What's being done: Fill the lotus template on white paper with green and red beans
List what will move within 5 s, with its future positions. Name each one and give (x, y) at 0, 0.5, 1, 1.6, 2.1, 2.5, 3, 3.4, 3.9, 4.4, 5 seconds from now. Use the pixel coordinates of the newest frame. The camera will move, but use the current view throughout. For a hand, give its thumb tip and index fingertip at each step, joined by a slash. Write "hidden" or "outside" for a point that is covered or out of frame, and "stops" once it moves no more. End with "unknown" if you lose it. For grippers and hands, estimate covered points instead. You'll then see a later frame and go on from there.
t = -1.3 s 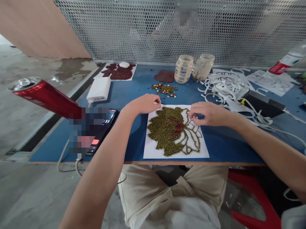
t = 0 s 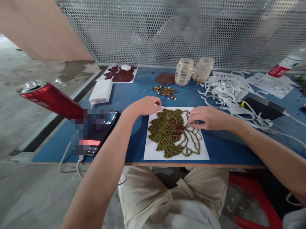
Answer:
right hand: (190, 125)/(189, 127) (190, 123)/(189, 126) (187, 125)/(189, 125) (186, 126)/(191, 123) (188, 102)/(189, 103) (174, 94)/(174, 95) (174, 92)/(173, 94) (187, 116)/(189, 119) (190, 122)/(193, 126) (190, 122)/(192, 125) (193, 107)/(188, 104)

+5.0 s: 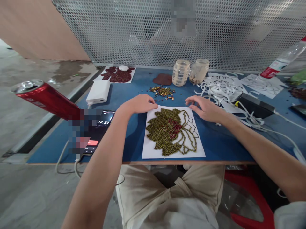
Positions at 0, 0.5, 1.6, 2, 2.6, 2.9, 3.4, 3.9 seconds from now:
left hand: (157, 107)/(153, 110) (159, 107)/(159, 104) (153, 118)/(153, 116) (158, 103)/(158, 104) (160, 103)/(159, 107) (160, 104)/(159, 107) (159, 104)/(157, 107) (158, 104)/(156, 107)
right hand: (190, 107)/(185, 103) (187, 105)/(181, 97) (195, 115)/(190, 103) (189, 114)/(194, 113) (171, 94)/(172, 95) (170, 92)/(170, 92) (184, 131)/(184, 132) (181, 134)/(180, 140)

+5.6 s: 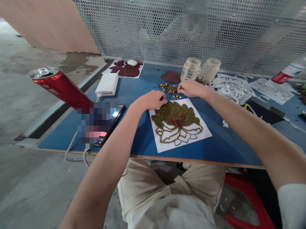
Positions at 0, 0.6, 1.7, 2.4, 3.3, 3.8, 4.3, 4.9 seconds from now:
right hand: (179, 93)/(180, 95) (186, 130)/(187, 132) (190, 127)/(192, 128) (181, 91)/(180, 91) (186, 123)/(189, 126) (188, 130)/(185, 134) (187, 131)/(187, 131) (189, 99)/(189, 100)

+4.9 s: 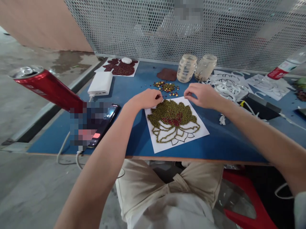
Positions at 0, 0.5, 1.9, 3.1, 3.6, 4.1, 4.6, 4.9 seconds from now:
right hand: (186, 97)/(186, 98) (177, 88)/(176, 89) (184, 132)/(185, 133) (192, 134)/(184, 132) (193, 132)/(184, 131) (191, 132)/(183, 132) (190, 128)/(181, 120) (200, 105)/(193, 101)

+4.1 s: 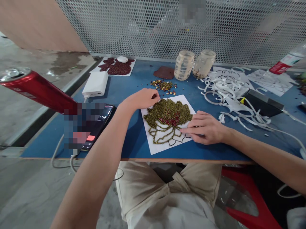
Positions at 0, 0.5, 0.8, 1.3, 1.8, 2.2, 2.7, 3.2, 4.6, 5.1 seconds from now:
right hand: (189, 132)/(180, 132) (188, 128)/(178, 120) (198, 104)/(191, 100) (175, 86)/(174, 86) (176, 83)/(175, 84) (178, 123)/(180, 126) (177, 128)/(178, 130) (174, 130)/(179, 128) (173, 119)/(181, 118) (170, 91)/(172, 91)

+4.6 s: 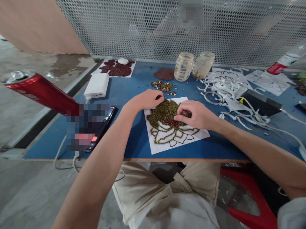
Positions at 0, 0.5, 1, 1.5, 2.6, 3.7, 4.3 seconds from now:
right hand: (174, 119)/(182, 118) (171, 91)/(173, 91) (173, 84)/(174, 86) (177, 129)/(178, 133) (175, 130)/(180, 128) (173, 93)/(174, 93) (177, 124)/(179, 127)

